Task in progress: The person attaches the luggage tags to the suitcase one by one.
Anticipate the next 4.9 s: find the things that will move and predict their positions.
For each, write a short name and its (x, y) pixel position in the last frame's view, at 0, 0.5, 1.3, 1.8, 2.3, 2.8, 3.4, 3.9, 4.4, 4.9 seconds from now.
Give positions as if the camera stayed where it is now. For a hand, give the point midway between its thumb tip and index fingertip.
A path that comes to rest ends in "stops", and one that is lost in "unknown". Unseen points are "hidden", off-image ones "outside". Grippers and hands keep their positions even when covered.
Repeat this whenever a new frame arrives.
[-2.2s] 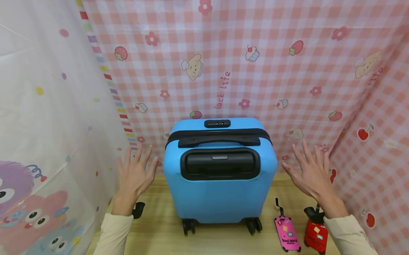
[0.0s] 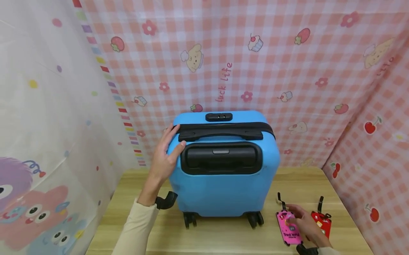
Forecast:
pink luggage tag: (288, 227) (288, 227) (287, 228) (285, 228) (283, 228) (280, 227) (283, 215) (286, 202) (291, 195) (293, 186)
right hand: (281, 208) (278, 207) (277, 207) (277, 206) (277, 206) (276, 206) (279, 193) (283, 180) (293, 170) (292, 159)

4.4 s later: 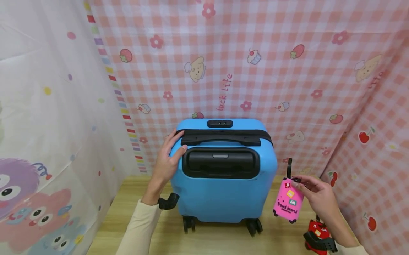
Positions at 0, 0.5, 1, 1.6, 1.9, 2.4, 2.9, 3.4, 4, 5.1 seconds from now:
pink luggage tag: (289, 200) (290, 190) (287, 182) (261, 180) (248, 178) (242, 177) (238, 180) (233, 177) (228, 173) (220, 170)
right hand: (291, 177) (290, 165) (283, 155) (255, 151) (241, 150) (231, 150) (224, 153) (221, 150) (218, 147) (217, 145)

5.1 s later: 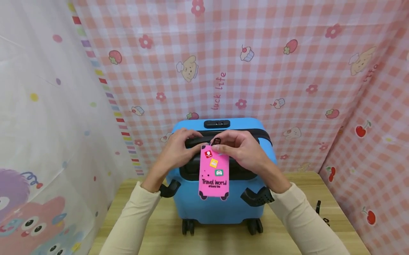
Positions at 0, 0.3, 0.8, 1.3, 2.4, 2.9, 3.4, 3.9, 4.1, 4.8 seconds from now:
pink luggage tag: (215, 171) (214, 172) (215, 176) (212, 178) (204, 180) (205, 180) (211, 177) (218, 179) (224, 177) (229, 179)
right hand: (212, 145) (210, 146) (209, 149) (208, 151) (201, 155) (202, 155) (206, 153) (209, 155) (211, 153) (213, 160)

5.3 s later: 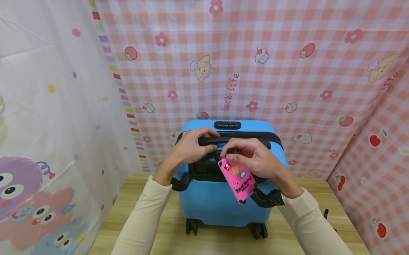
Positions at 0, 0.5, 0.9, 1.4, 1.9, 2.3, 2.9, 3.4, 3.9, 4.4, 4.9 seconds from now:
pink luggage tag: (237, 178) (233, 179) (219, 175) (215, 170) (211, 170) (208, 174) (205, 172) (206, 173) (205, 171) (203, 168) (205, 167)
left hand: (217, 141) (215, 140) (216, 134) (214, 129) (211, 128) (211, 132) (213, 136) stops
right hand: (223, 156) (220, 155) (216, 149) (212, 151) (210, 150) (210, 149) (215, 142) (214, 141) (215, 141) (216, 140) (212, 140)

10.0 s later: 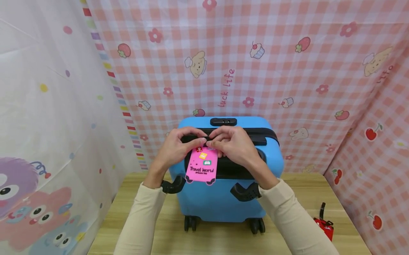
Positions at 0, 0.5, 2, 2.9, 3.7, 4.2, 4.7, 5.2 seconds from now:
right hand: (207, 140) (207, 140) (207, 138) (211, 136) (274, 143) (300, 160) (316, 192) (323, 214)

